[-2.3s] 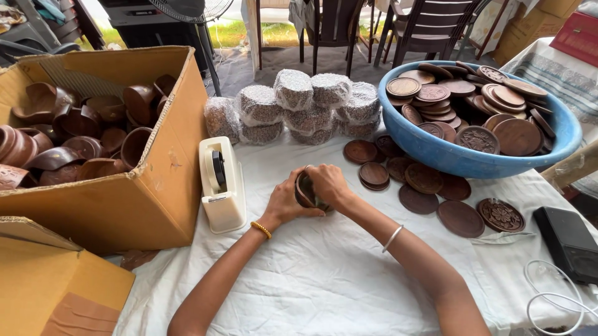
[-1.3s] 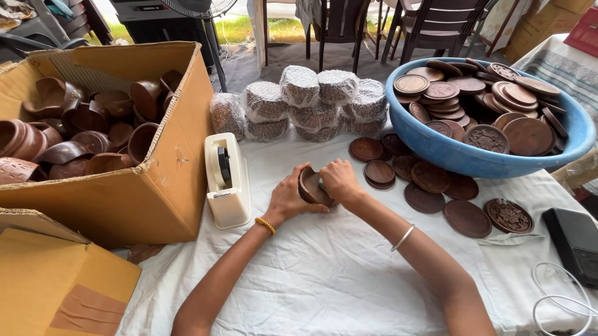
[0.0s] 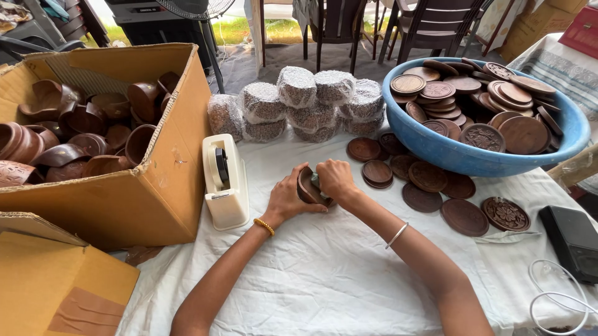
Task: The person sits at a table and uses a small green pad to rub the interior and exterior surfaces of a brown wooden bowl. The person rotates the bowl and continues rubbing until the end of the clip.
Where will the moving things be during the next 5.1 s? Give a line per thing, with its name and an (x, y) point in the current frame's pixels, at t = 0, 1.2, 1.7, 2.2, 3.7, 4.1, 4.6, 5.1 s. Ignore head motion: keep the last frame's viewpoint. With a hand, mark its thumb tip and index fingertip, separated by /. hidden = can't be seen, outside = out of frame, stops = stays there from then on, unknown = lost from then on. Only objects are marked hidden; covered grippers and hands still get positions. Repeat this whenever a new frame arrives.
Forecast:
small green pad: (316, 180) (324, 192) (313, 182) (322, 189) hidden hidden (308, 177) (317, 187)
left hand: (327, 212)/(305, 164) (327, 213)/(306, 164) (327, 210)/(305, 163) (326, 211)/(305, 163) (312, 193)/(287, 148) (307, 181)/(285, 138) (325, 212)/(300, 161) (325, 209)/(300, 164)
right hand: (324, 177)/(324, 176) (325, 196)/(315, 188) (321, 179)/(321, 177) (322, 196)/(312, 188) (313, 184)/(314, 181) (316, 182)/(315, 177) (315, 178)/(316, 174) (321, 194)/(309, 189)

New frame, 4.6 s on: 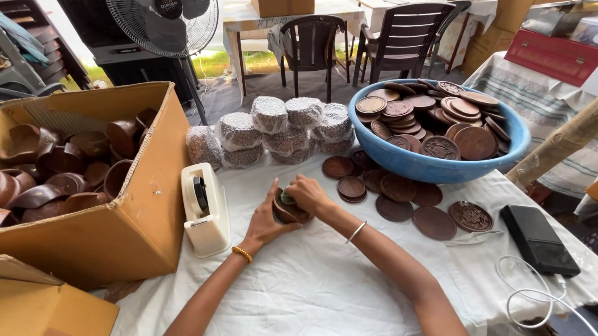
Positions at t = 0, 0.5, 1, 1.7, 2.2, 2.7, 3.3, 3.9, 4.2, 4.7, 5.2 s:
brown wooden bowl: (291, 208) (290, 206) (288, 205) (288, 207) (292, 206) (293, 200) (290, 199) (290, 198) (291, 200) (288, 197) (286, 196)
small green pad: (287, 198) (294, 206) (289, 204) (285, 201) (288, 193) (304, 218) (301, 181) (301, 198) (294, 186) (304, 208) (293, 188)
left hand: (303, 229)/(276, 182) (303, 227)/(277, 186) (304, 227)/(278, 185) (303, 229)/(279, 186) (303, 227)/(280, 183) (298, 224)/(285, 184) (301, 219)/(278, 180) (297, 218)/(279, 176) (296, 220)/(283, 177) (301, 221)/(282, 176) (297, 216)/(280, 176)
right hand: (294, 198)/(294, 194) (299, 213)/(287, 208) (296, 207)/(288, 204) (297, 205)/(291, 202) (295, 194)/(294, 192) (301, 213)/(299, 203) (301, 196)/(303, 195) (303, 206)/(296, 197) (301, 195)/(300, 193) (299, 214)/(293, 205) (299, 199)/(295, 193)

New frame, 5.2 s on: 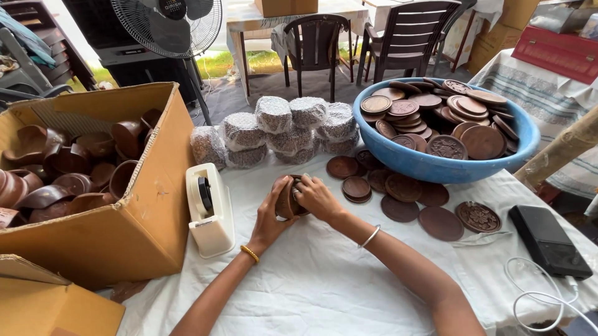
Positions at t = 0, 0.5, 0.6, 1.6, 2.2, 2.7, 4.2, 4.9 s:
brown wooden bowl: (291, 197) (289, 201) (289, 202) (299, 185) (294, 190) (295, 191) (289, 189) (296, 192)
small green pad: (297, 189) (305, 175) (306, 174) (303, 197) (299, 198) (300, 190) (291, 190) (278, 186)
left hand: (301, 218)/(284, 178) (298, 219)/(284, 179) (299, 218)/(284, 179) (295, 210)/(287, 180) (298, 217)/(284, 177) (300, 216)/(284, 176) (297, 215)/(282, 191) (299, 218)/(283, 195)
right hand: (304, 200)/(299, 194) (309, 197)/(309, 197) (307, 198)/(309, 196) (304, 204)/(306, 200) (307, 206)/(307, 203) (309, 202)/(307, 199) (296, 210)/(284, 200) (288, 208)/(277, 193)

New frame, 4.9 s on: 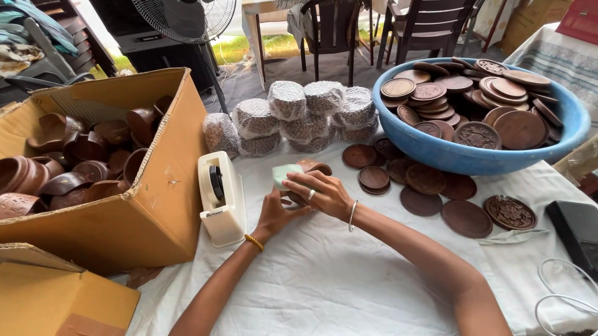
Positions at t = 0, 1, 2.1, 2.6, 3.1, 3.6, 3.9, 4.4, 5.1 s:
brown wooden bowl: (306, 181) (302, 178) (294, 174) (301, 176) (303, 175) (300, 175) (301, 178) (297, 180) (300, 172)
small green pad: (286, 175) (313, 193) (301, 178) (301, 185) (302, 190) (303, 184) (306, 184) (306, 184) (301, 187)
left hand: (309, 208)/(293, 184) (306, 203)/(287, 176) (299, 197)/(282, 173) (303, 200)/(286, 171) (302, 203)/(289, 173) (302, 200)/(288, 177) (305, 202)/(288, 182) (306, 208)/(284, 169) (307, 202)/(285, 158)
right hand: (297, 198)/(285, 183) (319, 185)/(318, 184) (310, 186)/(306, 176) (315, 189)/(308, 185) (302, 194)/(295, 184) (311, 192)/(309, 187) (314, 195)/(310, 188) (311, 195)/(306, 189) (300, 190)/(295, 181)

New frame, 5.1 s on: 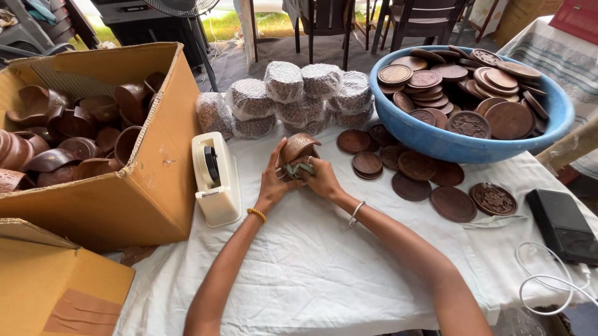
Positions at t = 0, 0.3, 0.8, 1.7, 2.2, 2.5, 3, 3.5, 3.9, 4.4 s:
small green pad: (299, 169) (308, 165) (293, 174) (303, 163) (299, 166) (297, 168) (319, 158) (294, 175) (294, 171) (301, 163)
right hand: (299, 172)/(294, 163) (311, 176)/(306, 170) (299, 176)/(295, 167) (308, 173)/(306, 170) (301, 175)/(303, 172) (300, 176)/(300, 172) (311, 170)/(308, 166) (300, 176)/(296, 168) (303, 176)/(301, 170) (304, 174)/(304, 170)

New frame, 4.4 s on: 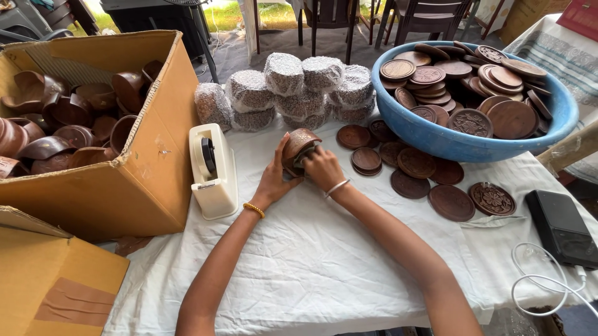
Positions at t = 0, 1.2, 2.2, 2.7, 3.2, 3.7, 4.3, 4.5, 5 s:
small green pad: (304, 157) (305, 156) (296, 165) (305, 157) (300, 162) (303, 157) (321, 146) (297, 163) (309, 153)

